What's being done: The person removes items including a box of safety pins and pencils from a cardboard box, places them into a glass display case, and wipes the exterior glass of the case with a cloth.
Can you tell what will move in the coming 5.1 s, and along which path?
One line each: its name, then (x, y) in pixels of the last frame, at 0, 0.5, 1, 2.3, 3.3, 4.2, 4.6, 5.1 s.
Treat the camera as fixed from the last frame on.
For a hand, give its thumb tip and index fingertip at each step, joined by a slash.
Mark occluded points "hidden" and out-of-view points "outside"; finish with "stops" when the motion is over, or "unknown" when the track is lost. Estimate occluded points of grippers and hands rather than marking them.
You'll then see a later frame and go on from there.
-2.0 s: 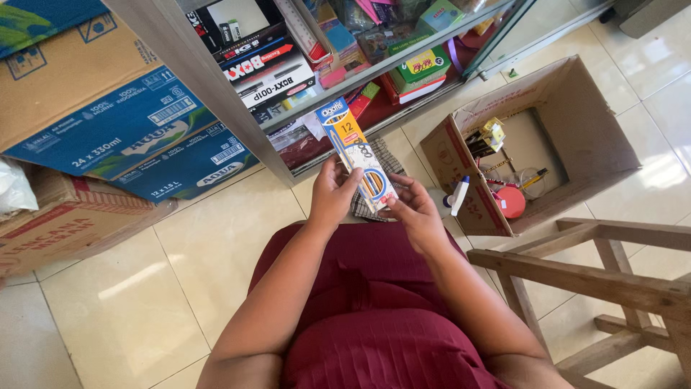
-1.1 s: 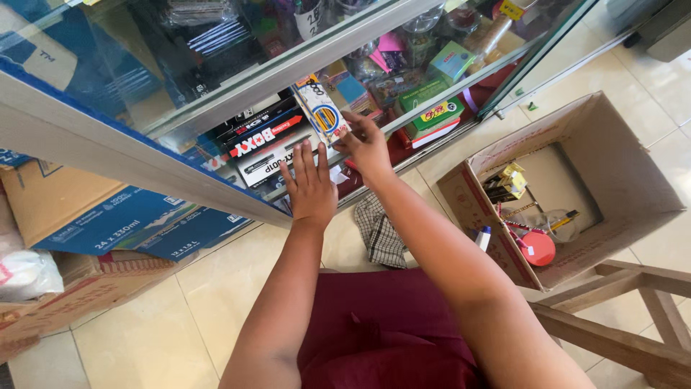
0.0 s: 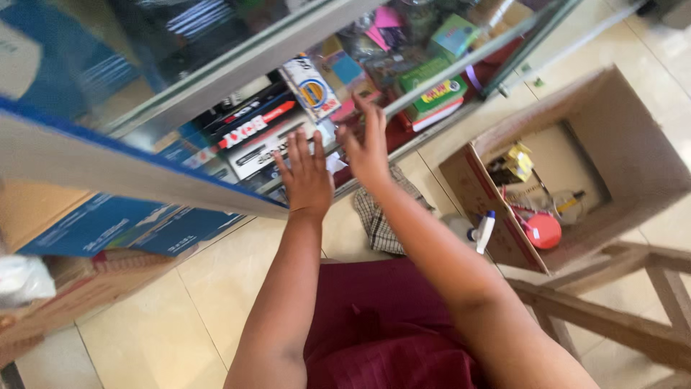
cup of yellow and black pencil boxes: (511, 165) (511, 165) (511, 165) (585, 176) (374, 329) (330, 386) stops
left hand: (326, 169)/(314, 133) (319, 161)/(311, 123) (312, 163)/(306, 124) (326, 174)/(309, 126) (381, 343)/(354, 309) (358, 347)/(333, 332) (351, 346)/(319, 343) (343, 341)/(317, 340)
right hand: (345, 130)/(356, 97) (476, 221)/(488, 200) (507, 188)/(546, 153) (555, 197)/(579, 178) outside/(443, 376) outside outside outside

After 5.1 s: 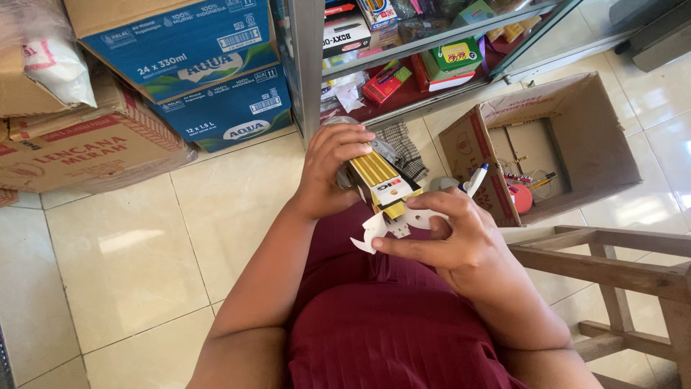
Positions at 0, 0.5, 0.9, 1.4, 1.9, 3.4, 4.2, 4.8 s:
cup of yellow and black pencil boxes: (378, 182) (390, 169) (406, 150) (401, 162) (440, 98) outside outside outside
left hand: (374, 182)/(367, 150) (379, 191)/(376, 141) (399, 198)/(376, 139) (403, 194)/(388, 142) (399, 138)/(382, 89) (372, 94)/(391, 66) stops
right hand: (429, 229)/(380, 244) (452, 172)/(466, 146) (457, 144)/(516, 100) (418, 194)/(462, 114) (404, 143)/(417, 118) (389, 12)/outside (405, 22)/outside (403, 27)/outside

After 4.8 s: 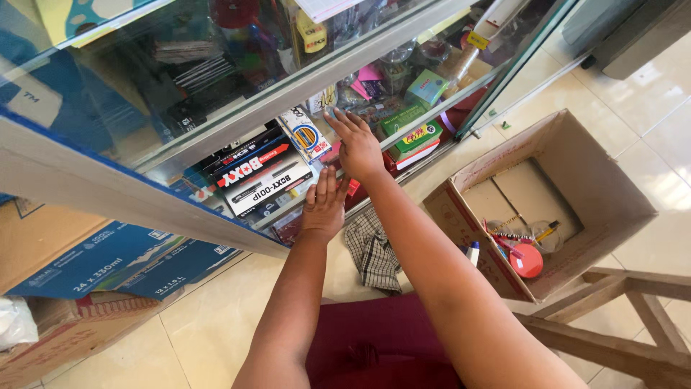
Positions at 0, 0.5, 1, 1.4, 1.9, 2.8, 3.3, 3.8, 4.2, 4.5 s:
clear cup for patterned pencils: (506, 236) (506, 236) (506, 236) (486, 236) (496, 215) (353, 335) (357, 336) (357, 336) (357, 327) (362, 324)
bunch of patterned pencils: (505, 241) (505, 241) (505, 241) (480, 237) (505, 230) (367, 367) (366, 384) (361, 387) (364, 376) (367, 373)
left hand: (337, 196)/(345, 173) (340, 202)/(342, 165) (326, 198)/(337, 165) (332, 198)/(338, 167) (380, 247)/(369, 186) (367, 328)/(316, 325) (372, 336)/(318, 314) (374, 348)/(321, 309) (367, 333)/(326, 304) (370, 333)/(335, 298)
right hand: (347, 144)/(327, 113) (387, 192)/(383, 182) (514, 226)/(521, 215) (496, 220)/(492, 221) (528, 208)/(526, 201) (446, 370)/(435, 375) outside outside (458, 376)/(480, 374) (412, 381)/(404, 383)

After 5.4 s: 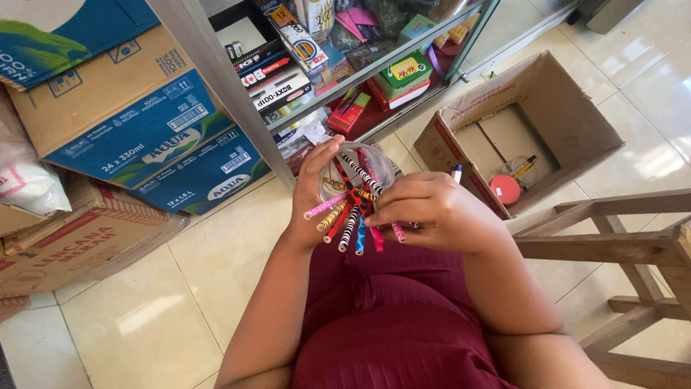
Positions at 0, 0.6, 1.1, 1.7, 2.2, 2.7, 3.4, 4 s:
bunch of patterned pencils: (357, 209) (355, 209) (354, 210) (356, 207) (360, 204) (364, 198) (383, 197) (357, 180)
left hand: (359, 194)/(337, 147) (364, 197)/(339, 147) (366, 200)/(341, 147) (366, 203)/(343, 149) (374, 203)/(347, 148) (379, 206)/(344, 144) (379, 209)/(349, 152) (387, 212)/(352, 148)
right hand: (394, 235)/(376, 224) (381, 238)/(379, 227) (387, 235)/(372, 218) (381, 235)/(377, 226) (362, 235)/(361, 217) (364, 224)/(365, 211) (368, 204)/(378, 190) (382, 218)/(408, 139)

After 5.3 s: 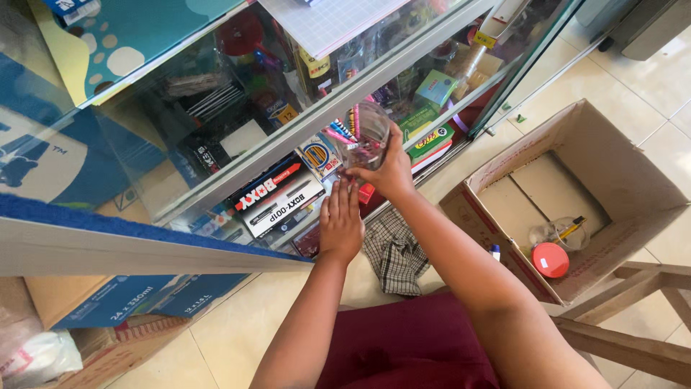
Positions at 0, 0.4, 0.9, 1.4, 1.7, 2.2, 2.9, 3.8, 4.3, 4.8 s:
clear cup for patterned pencils: (366, 135) (353, 130) (344, 134) stops
bunch of patterned pencils: (348, 130) (341, 119) (325, 121) stops
jar with red lid: (550, 259) (550, 259) (550, 259) (527, 255) (518, 248) (529, 256) (396, 315) (436, 137) (379, 89) (368, 90)
left hand: (357, 217)/(351, 184) (355, 209)/(351, 179) (345, 216)/(331, 181) (335, 211)/(332, 178) (345, 207)/(334, 171) (375, 243)/(363, 197) (374, 292)/(386, 287) (377, 202)/(383, 167) (364, 204)/(377, 170) (362, 205)/(378, 169)
right hand: (348, 171)/(391, 121) (349, 162)/(382, 115) (390, 206)/(426, 167) (522, 254)/(548, 232) (514, 254)/(528, 235) (535, 287)/(573, 255) (414, 348)/(417, 298) (425, 156)/(479, 111) (368, 123)/(412, 71) (367, 130)/(397, 87)

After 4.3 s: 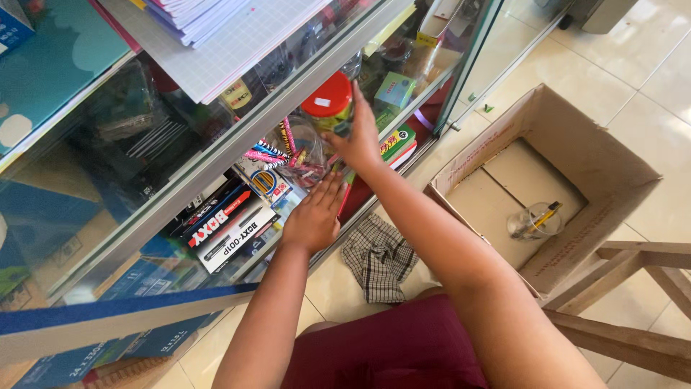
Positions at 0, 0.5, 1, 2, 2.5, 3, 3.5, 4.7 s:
jar with red lid: (328, 103) (319, 105) (313, 105) (313, 105) (313, 105) (313, 105) (313, 105) hidden
clear cup with yellow pen: (537, 221) (537, 221) (537, 221) (535, 206) (407, 95) (362, 89) (355, 78) hidden
open brown cardboard box: (540, 194) (540, 194) (540, 194) (540, 194) (540, 194) (540, 194) (540, 194) (500, 189)
right hand: (324, 138)/(357, 81) (326, 144)/(346, 98) (370, 174)/(390, 134) (537, 213)/(534, 203) (414, 126)/(405, 107) (371, 113)/(385, 69) (360, 123)/(385, 87) (459, 228)/(454, 211)

